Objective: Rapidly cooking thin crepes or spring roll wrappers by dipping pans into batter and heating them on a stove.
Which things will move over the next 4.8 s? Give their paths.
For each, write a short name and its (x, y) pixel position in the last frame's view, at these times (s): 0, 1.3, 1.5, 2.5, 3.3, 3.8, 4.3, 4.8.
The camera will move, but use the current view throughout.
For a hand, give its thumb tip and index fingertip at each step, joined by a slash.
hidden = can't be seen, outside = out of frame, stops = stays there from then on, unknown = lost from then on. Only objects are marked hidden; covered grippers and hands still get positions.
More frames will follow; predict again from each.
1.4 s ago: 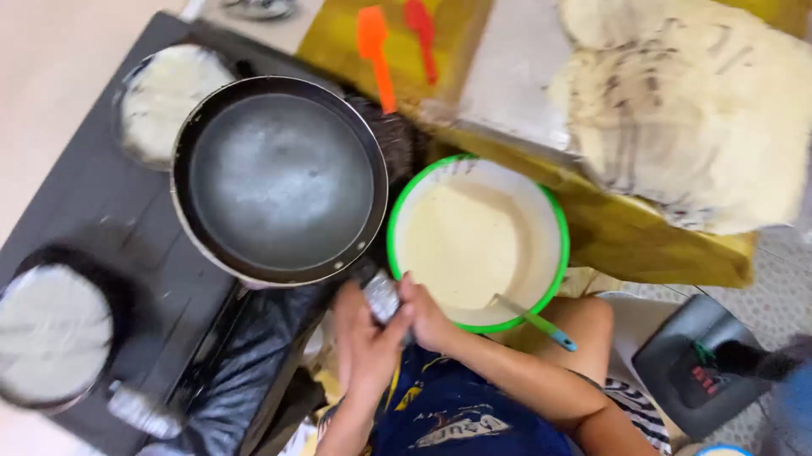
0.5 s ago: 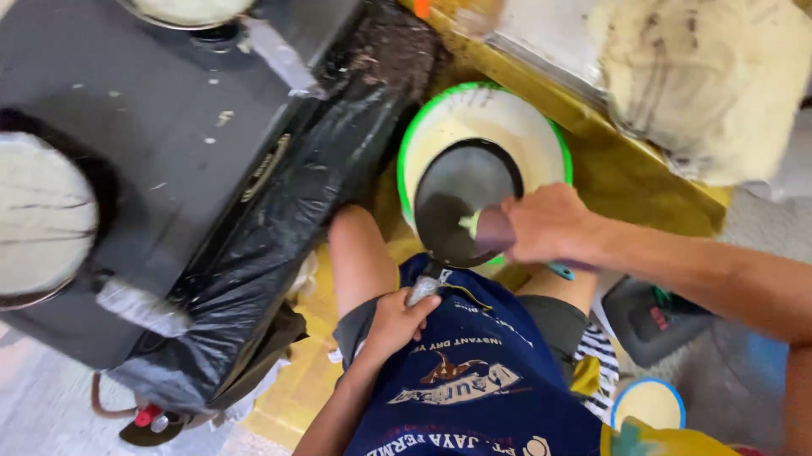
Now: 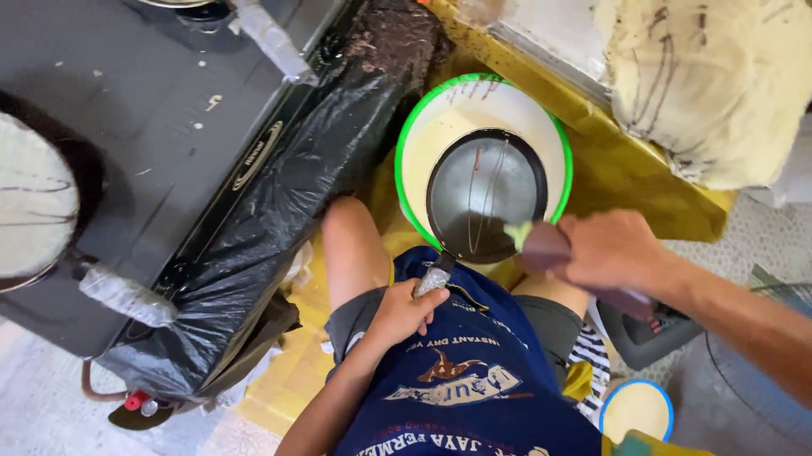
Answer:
small frying pan with foil-wrapped handle: (486, 196) (296, 4) (296, 4) (296, 4) (296, 4) (167, 84) (240, 54) (485, 154)
chocolate squeeze bottle with green cap: (571, 260) (362, 72) stops
ladle with green handle: (543, 253) (543, 253) (543, 253) (543, 253) (543, 253) (510, 228) (563, 208) (582, 206)
thin crepe with chocolate stripes: hidden outside (643, 2) outside hidden hidden hidden hidden
right hand: (555, 273)/(572, 235) (700, 5)/(696, 10) outside outside (599, 189)/(592, 177) (517, 232)/(546, 244) (606, 239)/(612, 234) (624, 256)/(633, 233)

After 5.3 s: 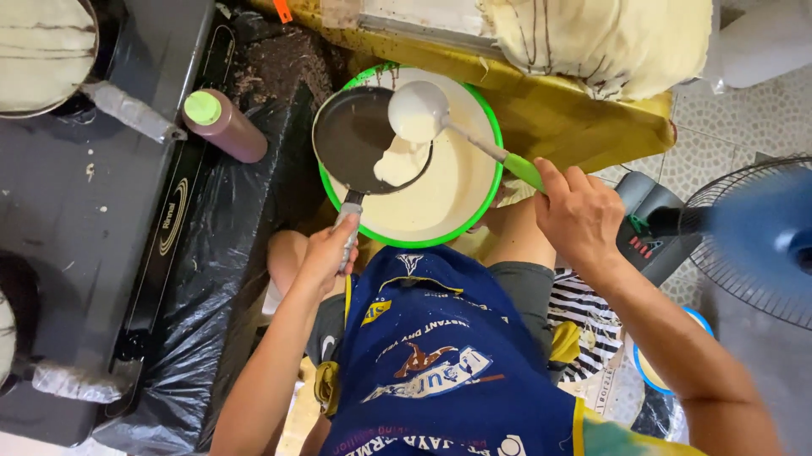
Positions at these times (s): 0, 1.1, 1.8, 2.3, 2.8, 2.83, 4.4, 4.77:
small frying pan with foil-wrapped handle: (370, 141) (443, 176) (404, 157) (394, 161) (395, 157) (388, 158) (17, 83) (17, 83)
small frying pan with foil-wrapped handle: (35, 51) (35, 51) (35, 51) (35, 51) (35, 51) (35, 51) outside outside
ladle with green handle: (472, 139) (479, 171) (513, 166) (461, 212) (478, 234) stops
left hand: (353, 216)/(353, 243) (412, 242)/(395, 262) (379, 243)/(353, 256) (332, 224)/(325, 237) (347, 245)/(331, 244) (351, 244)/(338, 250) unknown
right hand: (548, 185)/(540, 159) (532, 218)/(537, 193) (557, 213)/(564, 195) (498, 230)/(486, 223) (409, 225)/(403, 214) (367, 225)/(363, 211) (559, 22)/(575, 9) outside

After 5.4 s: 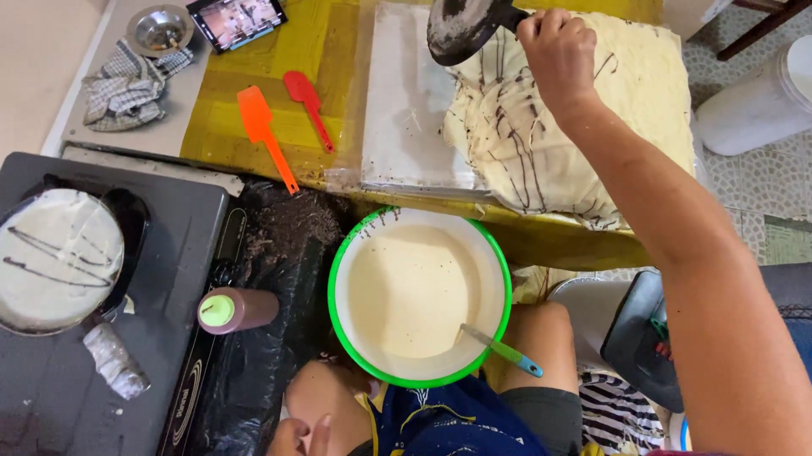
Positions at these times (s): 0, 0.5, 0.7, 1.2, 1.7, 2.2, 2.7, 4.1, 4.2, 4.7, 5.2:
small frying pan with foil-wrapped handle: (467, 25) (318, 140) (219, 279) (150, 417) (399, 299) (409, 294) outside (393, 266) (396, 266) (376, 265) (426, 251)
chocolate squeeze bottle with green cap: (237, 309) (237, 309) (235, 305) (231, 295) (449, 323) (497, 335) (220, 355) (222, 342) stops
ladle with green handle: (501, 350) (501, 350) (501, 350) (501, 350) (501, 350) (501, 350) hidden (491, 285) (477, 287) (460, 263) (464, 296)
left hand: (325, 423)/(307, 439) (407, 335)/(368, 292) (371, 372)/(356, 346) outside (405, 400)/(398, 426) (409, 400)/(404, 416) outside (380, 352)/(377, 371) (381, 353)/(379, 373) (372, 364)/(386, 386) (414, 338)/(424, 361)
right hand: (561, 35)/(549, 14) (425, 245)/(430, 252) (372, 335)/(349, 355) (228, 310)/(243, 268) (444, 352)/(452, 297) (481, 354)/(495, 308) (226, 386)/(212, 330) (564, 320)/(560, 292) (547, 323)/(540, 297) (540, 310)/(527, 286) (540, 338)/(530, 314)

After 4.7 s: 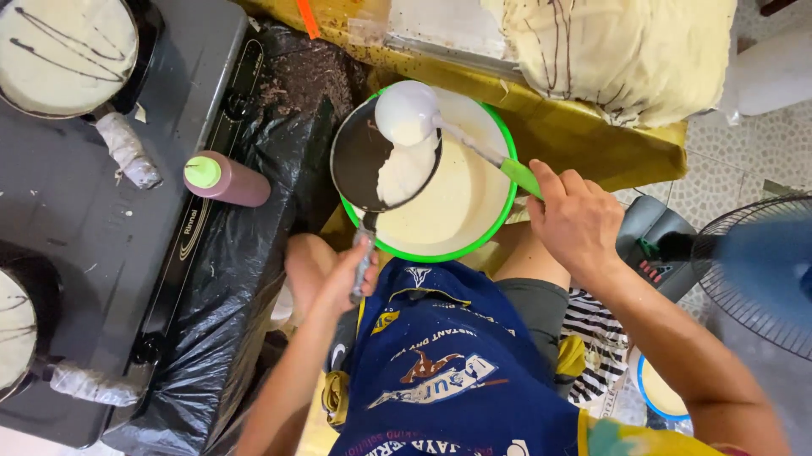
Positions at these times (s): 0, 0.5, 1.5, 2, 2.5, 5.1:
small frying pan with foil-wrapped handle: (384, 152) (438, 145) (455, 178) (428, 175) (391, 177) outside
small frying pan with foil-wrapped handle: (14, 332) (14, 332) (14, 332) (14, 332) (14, 332) outside
ladle with green handle: (472, 144) (469, 180) (508, 158) (470, 227) (455, 242) (513, 262)
left hand: (364, 236)/(373, 261) (409, 219)/(414, 246) (412, 256)/(402, 275) (350, 249)/(346, 259) (354, 248)/(351, 253) (316, 330)/(295, 333)
right hand: (541, 193)/(536, 162) (534, 222)/(531, 195) (552, 218)/(560, 197) (511, 246)/(502, 233) (468, 250)/(503, 238) outside

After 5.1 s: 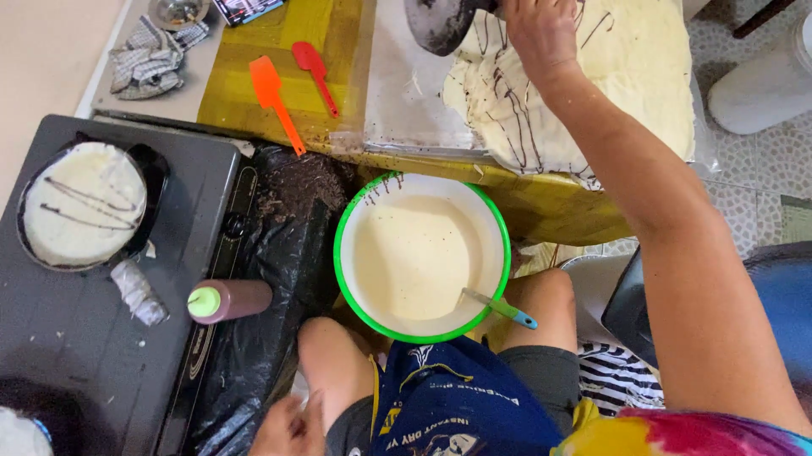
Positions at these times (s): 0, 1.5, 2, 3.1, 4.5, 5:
small frying pan with foil-wrapped handle: (441, 22) (400, 262) (432, 263) (315, 256) (366, 235) (402, 209)
chocolate squeeze bottle with green cap: (230, 300) (461, 289) (512, 288) (212, 312) stops
ladle with green handle: (499, 307) (499, 307) (499, 307) (476, 275) (436, 225) (432, 251)
left hand: (318, 404)/(299, 410) (398, 363)/(395, 379) (424, 364)/(419, 380) (339, 380)/(324, 399) (352, 319)/(368, 339) (398, 299)/(409, 317)
right hand: (538, 17)/outside (450, 317)/(455, 263) (491, 299)/(506, 250) (476, 275)/(483, 274) (508, 256)/(489, 232) (515, 285)/(494, 262)

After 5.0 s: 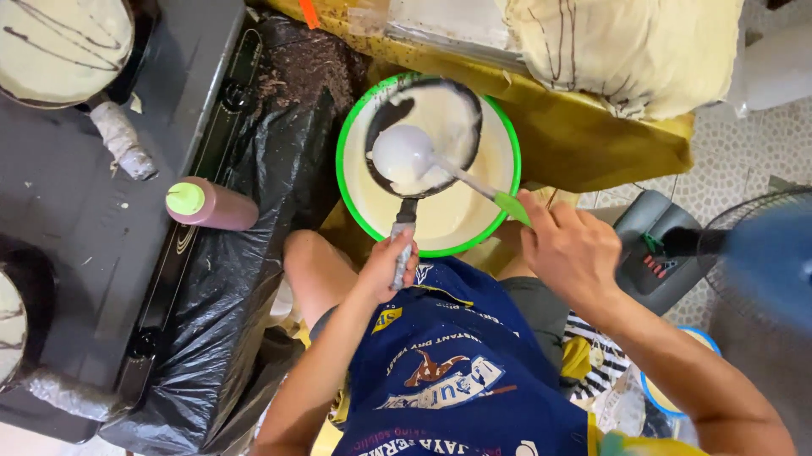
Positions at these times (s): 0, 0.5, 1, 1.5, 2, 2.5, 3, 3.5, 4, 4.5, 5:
small frying pan with foil-wrapped handle: (61, 44) (61, 44) (61, 44) (61, 44) (61, 44) (61, 44) (61, 44) (54, 25) (356, 1) outside outside
small frying pan with foil-wrapped handle: (425, 137) (446, 188) (474, 178) (429, 171) (415, 163) (416, 175) (420, 186) (299, 89) (61, 19) (81, 22) (81, 22)
ladle with green handle: (459, 175) (482, 176) (491, 159) (517, 180) (499, 206) (477, 229) (489, 230) (505, 232) stops
left hand: (406, 229)/(413, 249) (416, 257)/(401, 274) (430, 275)/(427, 290) (391, 256)/(385, 269) (384, 257)/(360, 268) (345, 246)/(350, 250) (408, 267)/(408, 278) (308, 204)/(328, 220) (150, 82)/(187, 96) (240, 174)/(307, 162) (349, 281)/(377, 279)
right hand: (540, 222)/(525, 194) (527, 223)/(532, 198) (548, 217)/(548, 183) (555, 229)/(562, 209) (533, 240)/(540, 225) (509, 249)/(500, 238) (242, 143)/(276, 188) (117, 108)/(119, 107) (459, 132)/(432, 139) (594, 44)/(598, 34) outside

